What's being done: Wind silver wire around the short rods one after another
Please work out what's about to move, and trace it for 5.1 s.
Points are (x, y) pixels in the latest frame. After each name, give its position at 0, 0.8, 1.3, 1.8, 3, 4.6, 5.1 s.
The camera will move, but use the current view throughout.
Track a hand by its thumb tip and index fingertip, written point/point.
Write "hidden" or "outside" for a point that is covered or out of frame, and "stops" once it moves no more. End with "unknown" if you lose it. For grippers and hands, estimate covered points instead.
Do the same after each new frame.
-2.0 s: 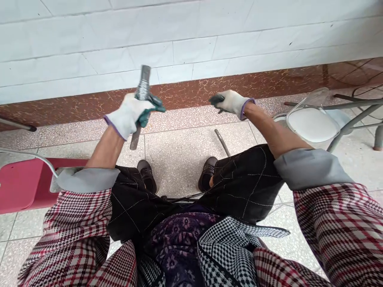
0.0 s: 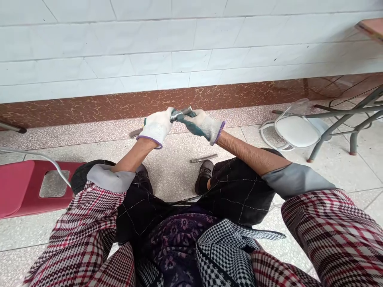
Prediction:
rod with thick silver wire coil: (162, 122) (164, 124) (168, 125) (167, 127) (167, 131) (167, 129) (161, 126)
short metal rod: (203, 158) (201, 159) (203, 155) (198, 159) (193, 150) (198, 158) (178, 142)
left hand: (170, 119)/(171, 114) (176, 125)/(178, 124) (177, 124)/(179, 122) (177, 127)/(182, 124) (176, 130)/(178, 131) (176, 131)/(181, 125) (171, 123)/(174, 122)
right hand: (176, 118)/(185, 121) (184, 126)/(182, 130) (189, 124)/(185, 127) (190, 118)/(187, 122) (191, 122)/(187, 124) (190, 122)/(188, 124) (183, 134)/(182, 137)

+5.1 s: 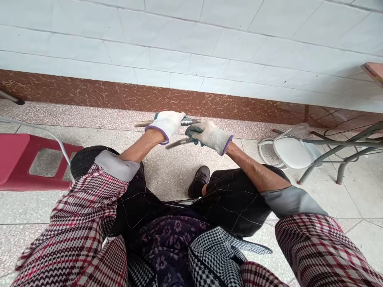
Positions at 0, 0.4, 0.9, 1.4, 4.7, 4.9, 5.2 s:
rod with thick silver wire coil: (168, 123) (169, 129) (173, 123) (168, 109) hidden (111, 93) (154, 94)
short metal rod: (182, 142) (201, 149) (189, 144) (195, 157) (278, 150) (257, 141) (254, 140)
left hand: (178, 121)/(181, 121) (177, 131)/(180, 133) (185, 121)/(184, 125) (181, 108)/(186, 103) unknown
right hand: (189, 135)/(187, 138) (196, 131)/(194, 134) (190, 130)/(188, 130) (188, 146)/(187, 144) (270, 125)/(274, 122) (246, 127)/(251, 121) (249, 126)/(250, 124)

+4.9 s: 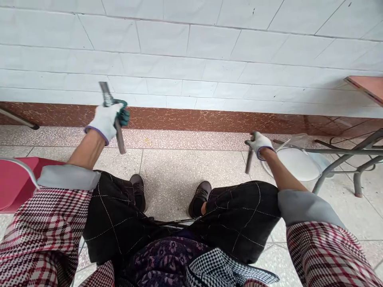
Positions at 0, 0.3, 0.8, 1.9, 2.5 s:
rod with thick silver wire coil: (113, 117) (150, 116) (150, 115) (168, 139) (168, 136)
short metal rod: (250, 155) (249, 154) (237, 171) stops
left hand: (129, 108)/(129, 104) (163, 110)/(162, 107) (166, 111)/(165, 109) (177, 140)/(182, 139) (178, 138)/(184, 137)
right hand: (243, 139)/(247, 134) (246, 138)/(247, 136) (249, 134)/(247, 135) (195, 134)/(191, 137) (196, 133)/(192, 136)

